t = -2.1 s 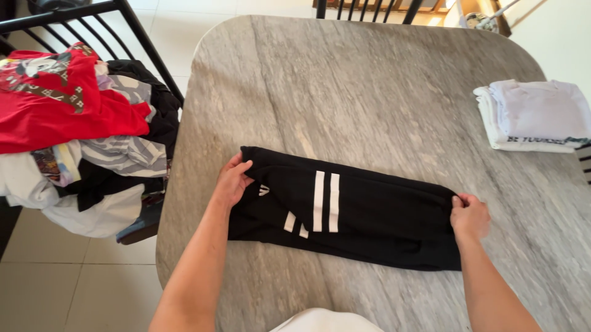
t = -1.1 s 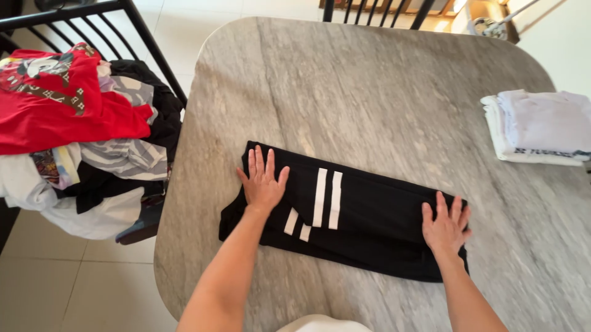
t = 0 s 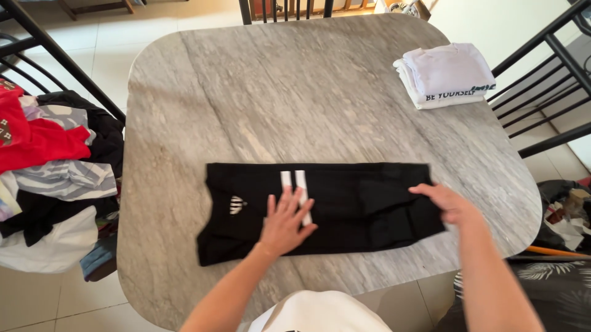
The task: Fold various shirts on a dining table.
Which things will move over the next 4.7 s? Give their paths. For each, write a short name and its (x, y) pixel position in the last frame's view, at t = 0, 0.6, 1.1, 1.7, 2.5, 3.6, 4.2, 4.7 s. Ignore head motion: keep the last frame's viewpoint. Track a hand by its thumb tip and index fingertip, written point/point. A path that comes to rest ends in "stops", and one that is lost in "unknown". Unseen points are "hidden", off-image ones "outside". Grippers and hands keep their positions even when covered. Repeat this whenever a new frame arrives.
black XPX TEAM T-shirt: (321, 208) (296, 213) (293, 215) (331, 223) (309, 228) (351, 180) (351, 198) (347, 205)
left hand: (315, 226)/(311, 200) (305, 208)/(294, 184) (314, 232)/(311, 202) (347, 248)/(341, 220) (291, 225)/(272, 199) (289, 174)/(297, 171) (346, 229)/(333, 201) (327, 212)/(317, 206)
right hand: (412, 189)/(408, 187) (326, 208)/(325, 186) (331, 208)/(335, 187) (381, 206)/(378, 194) (318, 215)/(320, 191) (360, 224)/(346, 205) (364, 218)/(373, 193) (384, 217)/(392, 211)

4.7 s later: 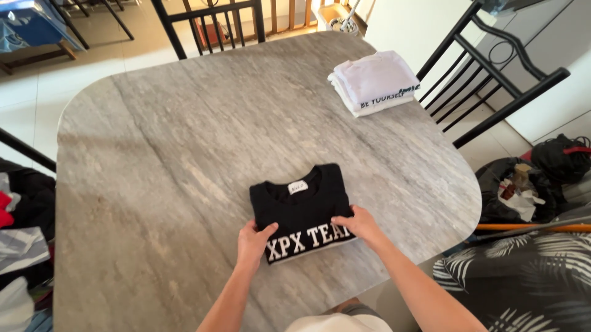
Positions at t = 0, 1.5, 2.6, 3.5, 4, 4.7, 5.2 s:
black XPX TEAM T-shirt: (302, 214) (310, 107) (297, 74) stops
red Mickey Mouse T-shirt: (6, 208) (6, 208) (6, 208) (6, 208) (6, 208) outside outside
stack of folded white shirts: (374, 83) (383, 66) (371, 54) stops
left hand: (275, 225)/(267, 220) (335, 130)/(323, 111) (314, 121)/(310, 108) outside outside outside outside
right hand: (334, 221)/(344, 213) (371, 107)/(377, 75) (346, 92)/(350, 69) (117, 294)/(112, 280) outside outside outside

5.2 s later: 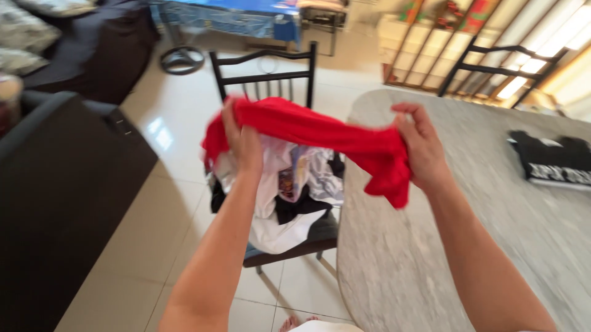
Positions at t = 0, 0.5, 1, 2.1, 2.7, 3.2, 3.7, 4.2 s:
red Mickey Mouse T-shirt: (314, 134) (416, 212) (422, 224) (585, 172) (529, 221) (508, 243) (512, 263) (509, 263)
left hand: (245, 105)/(241, 97) (448, 259)/(484, 228) (426, 267)/(430, 264) (474, 98)/(494, 73) (434, 262)/(428, 256) (422, 290)/(408, 259) (437, 299)/(430, 260) (419, 283)/(411, 253)
right hand: (401, 118)/(394, 110) (512, 246)/(495, 245) (456, 291)/(441, 255) outside outside (573, 305)/(580, 312) (564, 308)/(582, 300) (579, 319)/outside

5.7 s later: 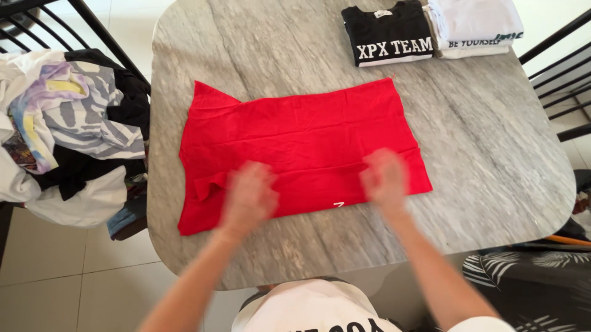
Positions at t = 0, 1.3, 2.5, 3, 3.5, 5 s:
red Mickey Mouse T-shirt: (303, 155) (281, 157) (286, 159) (302, 167) (303, 179) (314, 193)
left hand: (273, 195)/(270, 177) (206, 196)/(198, 187) (196, 212)/(175, 177) (257, 213)/(234, 185) (322, 180)/(309, 156) (207, 202)/(199, 184)
right hand: (364, 171)/(368, 159) (242, 188)/(238, 181) (246, 212)/(249, 189) (348, 192)/(361, 169) (316, 163)/(313, 144) (430, 177)/(425, 175)

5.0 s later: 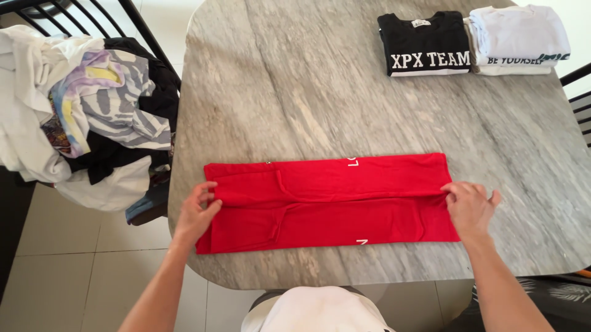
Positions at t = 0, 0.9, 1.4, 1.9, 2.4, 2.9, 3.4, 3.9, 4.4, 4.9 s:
red Mickey Mouse T-shirt: (328, 203) (329, 204) (332, 207) (328, 204) (388, 193) (331, 196) (330, 202) (330, 201) (331, 201) (317, 207)
left hand: (219, 201)/(214, 182) (217, 186)/(218, 177) (269, 205)/(260, 180) (288, 219)/(274, 183) (347, 209)/(338, 182) (296, 178)/(294, 176) (342, 201)/(346, 181) (298, 177)/(284, 155) (333, 229)/(328, 192) (288, 200)/(288, 193)
right hand: (450, 196)/(445, 194) (276, 185)/(277, 171) (415, 185)/(433, 172) (425, 190)/(455, 193) (493, 163)/(474, 158) (314, 195)/(322, 172) (372, 185)/(372, 170) (351, 188)/(358, 168) (382, 195)/(384, 192) (299, 202)/(310, 186)

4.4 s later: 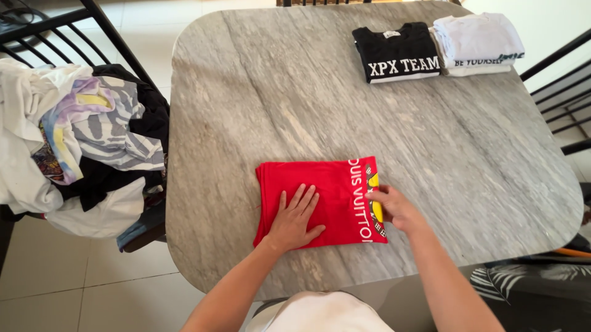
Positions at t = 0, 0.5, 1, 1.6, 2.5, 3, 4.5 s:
red Mickey Mouse T-shirt: (320, 203) (306, 209) (298, 216) (300, 207) (322, 197) (332, 191) (396, 48)
left hand: (324, 230)/(316, 194) (278, 205)/(278, 198) (277, 198)/(268, 180) (294, 205)/(292, 190) (313, 230)/(309, 205) (306, 201)/(296, 191) (376, 53)/(366, 48)
right hand: (367, 193)/(370, 191) (288, 205)/(298, 190) (321, 205)/(340, 186) (313, 204)/(320, 197) (324, 224)/(330, 202) (354, 207)/(361, 197) (427, 53)/(435, 46)

